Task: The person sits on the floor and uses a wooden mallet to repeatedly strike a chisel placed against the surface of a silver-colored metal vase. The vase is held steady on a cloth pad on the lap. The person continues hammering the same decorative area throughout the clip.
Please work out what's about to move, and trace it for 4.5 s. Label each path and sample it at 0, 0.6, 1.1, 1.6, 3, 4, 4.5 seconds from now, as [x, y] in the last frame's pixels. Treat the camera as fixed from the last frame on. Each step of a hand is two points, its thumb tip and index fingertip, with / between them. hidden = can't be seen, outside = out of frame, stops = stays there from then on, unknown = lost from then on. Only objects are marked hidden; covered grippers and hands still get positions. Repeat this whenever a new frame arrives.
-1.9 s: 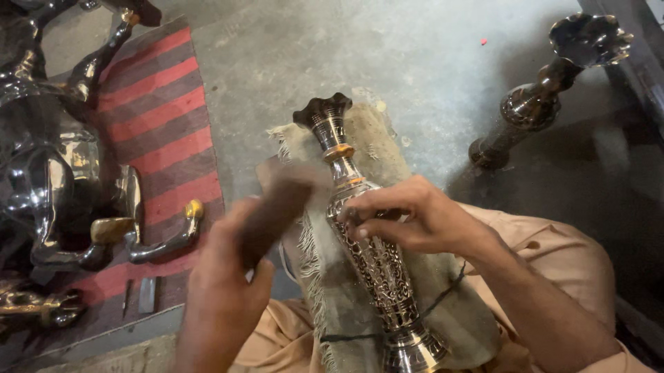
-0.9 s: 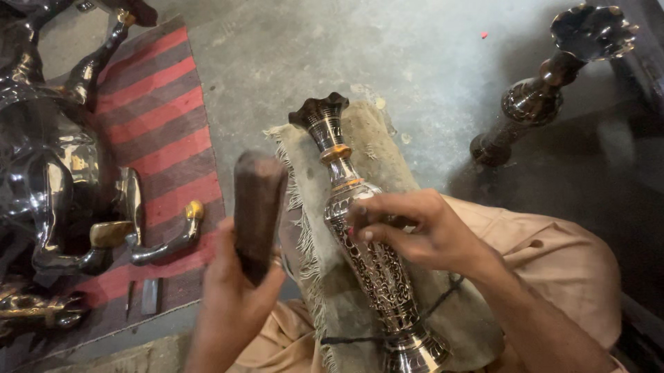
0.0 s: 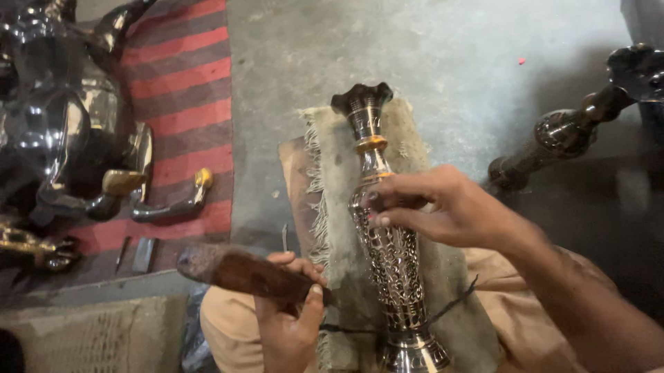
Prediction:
dark wooden mallet: [265, 280] [285, 266] [287, 239] [286, 241] [285, 231] [287, 223] [268, 265]
left hand: [320, 289]/[288, 259] [299, 294]/[272, 252] [286, 270]/[272, 213] [286, 263]/[262, 211] [277, 252]/[268, 203] [267, 243]/[279, 190] [318, 277]/[284, 247]

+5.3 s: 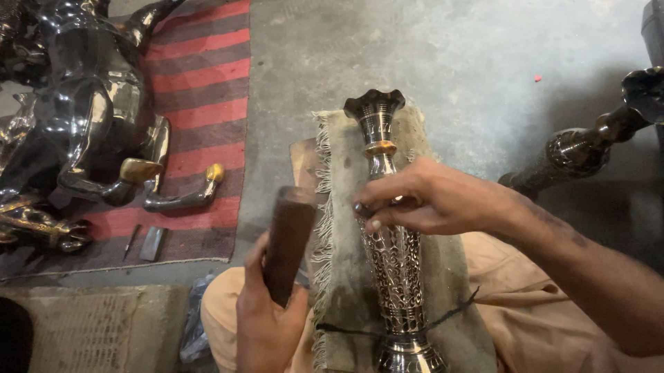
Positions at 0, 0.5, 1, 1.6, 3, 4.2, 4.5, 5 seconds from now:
dark wooden mallet: [283, 259] [259, 253] [280, 246] [276, 239] [291, 227] [283, 239] [293, 199] [270, 178]
small metal chisel: [362, 211] [363, 216] [363, 208] [363, 208] [366, 209] [403, 204] [401, 207] [401, 210]
left hand: [301, 286]/[269, 234] [289, 269]/[264, 217] [290, 273]/[262, 225] [282, 264]/[263, 210] [279, 250]/[270, 201] [293, 269]/[280, 222] [273, 233]/[283, 169] [260, 190]/[306, 139]
right hand: [375, 226]/[351, 210] [381, 229]/[358, 217] [373, 224]/[357, 207] [376, 221]/[361, 209] [380, 221]/[365, 214] [396, 217]/[398, 197] [390, 215]/[398, 195] [387, 216]/[393, 201]

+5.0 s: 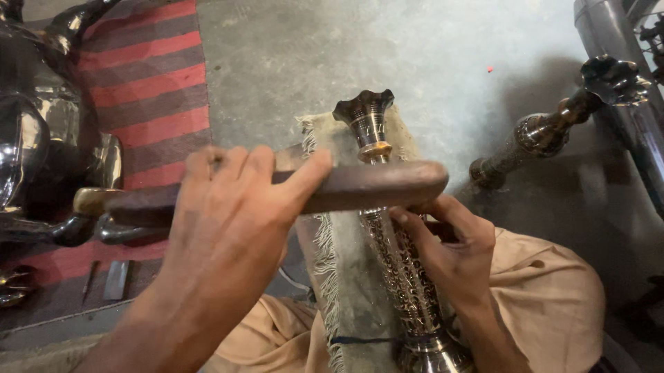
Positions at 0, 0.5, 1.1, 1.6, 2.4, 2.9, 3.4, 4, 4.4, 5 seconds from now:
dark wooden mallet: [285, 194] [323, 187] [310, 182] [298, 180] [353, 174] [342, 176] [332, 211] [303, 237] [292, 233] [295, 226]
small metal chisel: [413, 209] [411, 206] [410, 206] [408, 204] [420, 197] [415, 200] [446, 196] [394, 212] stops
left hand: [274, 207]/[322, 147] [281, 193]/[327, 147] [280, 177]/[326, 133] [294, 190]/[321, 132] [310, 214]/[338, 126] [299, 190]/[339, 130] [310, 259]/[303, 185] [318, 277]/[299, 235] [274, 259]/[275, 201] [249, 248]/[276, 197]
right hand: [400, 217]/[404, 201] [400, 216]/[403, 203] [402, 218]/[402, 201] [404, 214]/[400, 196] [412, 210]/[413, 190] [406, 211]/[406, 194] [435, 198]/[429, 185] [391, 224]/[390, 198] [391, 225]/[385, 204] [388, 225]/[386, 207]

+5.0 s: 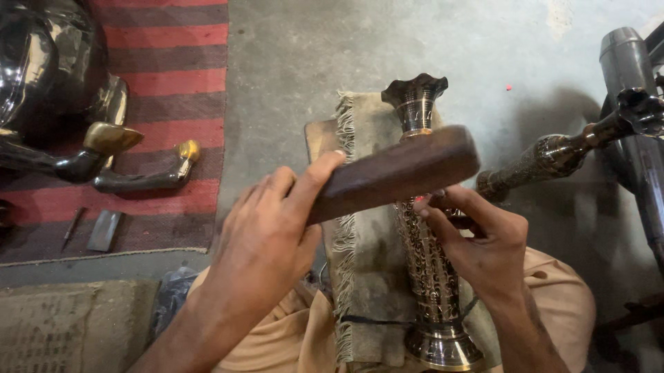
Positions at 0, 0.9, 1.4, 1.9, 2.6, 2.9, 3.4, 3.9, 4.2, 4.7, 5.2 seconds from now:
dark wooden mallet: [348, 193] [335, 190] [326, 183] [344, 171] [322, 178] [318, 183] [323, 251] [310, 261] [323, 242] [310, 221] [323, 219]
small metal chisel: [432, 199] [431, 202] [430, 203] [441, 191] [434, 191] [435, 192] [451, 180] [397, 190] [396, 189] [397, 181] [397, 189]
left hand: [293, 208]/[337, 159] [307, 190]/[337, 151] [302, 188]/[338, 145] [309, 188]/[339, 133] [301, 177]/[345, 124] [288, 192]/[333, 143] [361, 278]/[342, 235] [329, 286]/[314, 258] [327, 275]/[305, 223] [306, 256]/[292, 199] [313, 248]/[295, 192]
right hand: [426, 210]/[429, 192] [432, 211]/[428, 191] [430, 213]/[425, 192] [436, 201]/[435, 181] [429, 199]/[429, 177] [434, 203]/[433, 188] [449, 195]/[446, 169] [412, 208]/[391, 192] [410, 208]/[383, 188] [406, 200]/[387, 184] [409, 208]/[394, 193]

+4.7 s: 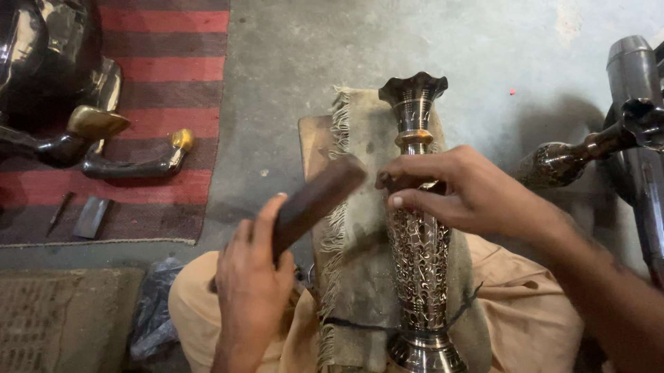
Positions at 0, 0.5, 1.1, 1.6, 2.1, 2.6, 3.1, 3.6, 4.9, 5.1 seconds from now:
dark wooden mallet: [296, 220] [308, 218] [308, 215] [306, 213] [290, 208] [306, 209] [277, 238] [339, 191] [332, 160] [335, 160]
small metal chisel: [387, 182] [388, 191] [386, 185] [386, 188] [385, 188] [391, 192] [483, 195] [446, 209] [438, 214] [439, 213]
left hand: [291, 255]/[278, 196] [297, 247]/[280, 189] [296, 243]/[284, 189] [300, 241]/[286, 187] [301, 244]/[291, 188] [296, 240]/[285, 181] [329, 269]/[301, 212] [310, 223]/[327, 157] [325, 162]/[380, 116] [328, 156]/[380, 118]
right hand: [395, 203]/[377, 185] [398, 211]/[385, 195] [405, 205]/[386, 193] [401, 206]/[383, 191] [399, 206]/[380, 185] [399, 208]/[381, 195] [470, 198]/[471, 182] [440, 217]/[446, 197] [435, 212]/[444, 194] [435, 213]/[442, 197]

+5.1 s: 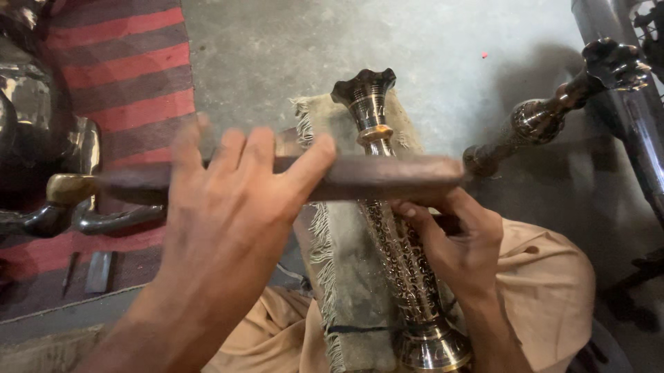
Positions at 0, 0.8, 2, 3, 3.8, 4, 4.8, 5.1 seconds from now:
dark wooden mallet: [288, 179] [345, 162] [301, 231] [309, 210] [308, 207] [308, 211] [288, 214] [304, 198]
small metal chisel: [412, 203] [419, 194] [422, 202] [399, 209] [399, 210] [399, 212] [397, 217] [398, 209]
left hand: [283, 176]/[320, 129] [282, 169]/[327, 129] [328, 258]/[308, 203] [265, 229]/[290, 182] [266, 234]/[284, 184] [274, 235]/[283, 179] [273, 217]/[288, 174] [265, 219]/[288, 172]
right hand: [408, 204]/[411, 187] [411, 204]/[412, 182] [415, 207]/[413, 190] [398, 221]/[397, 201] [395, 223]/[394, 203] [395, 223]/[393, 207] [400, 220]/[390, 195] [401, 221]/[393, 194]

